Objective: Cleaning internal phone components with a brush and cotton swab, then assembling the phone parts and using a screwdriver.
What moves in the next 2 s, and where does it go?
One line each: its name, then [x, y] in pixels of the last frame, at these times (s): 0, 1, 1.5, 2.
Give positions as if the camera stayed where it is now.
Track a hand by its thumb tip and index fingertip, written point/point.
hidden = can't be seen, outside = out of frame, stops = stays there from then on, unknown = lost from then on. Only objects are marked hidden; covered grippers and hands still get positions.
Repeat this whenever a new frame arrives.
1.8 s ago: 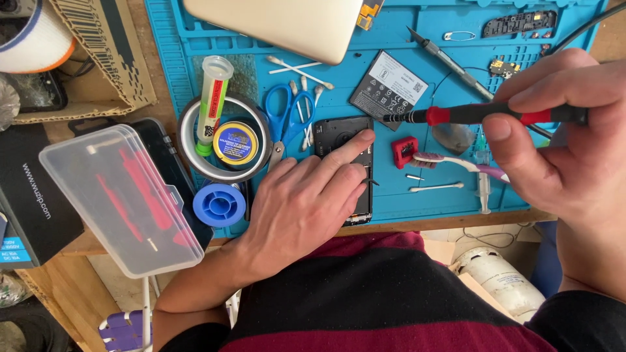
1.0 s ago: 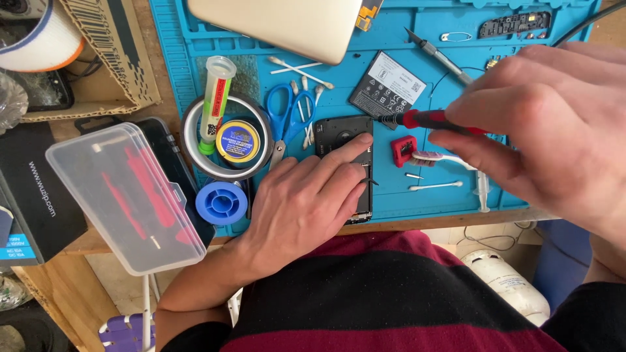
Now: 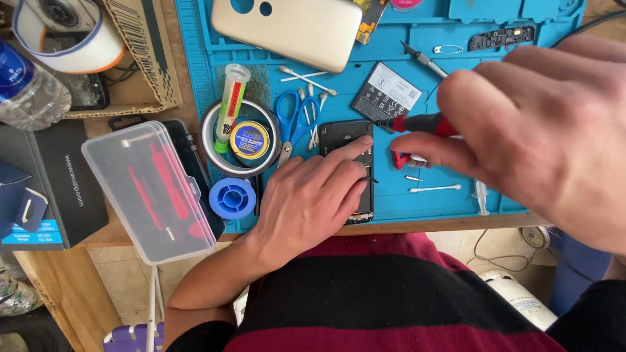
red and black screwdriver: [435, 124] [440, 125] [447, 101] [448, 114]
right hand: [393, 151]/[485, 127] [407, 154]/[490, 123] [424, 131]/[469, 80] [440, 150]/[447, 93]

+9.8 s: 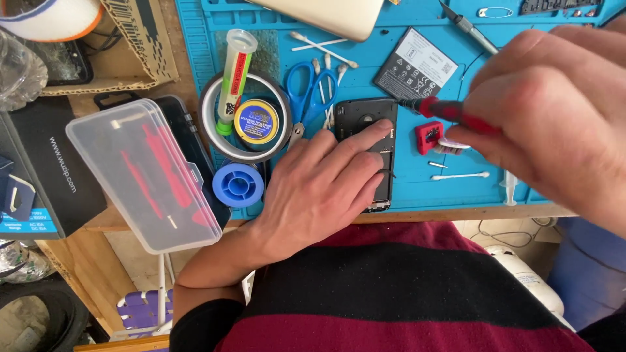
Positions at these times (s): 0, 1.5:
red and black screwdriver: [455, 111] [487, 150]
right hand: [435, 147]/[513, 130] [486, 173]/[483, 124]

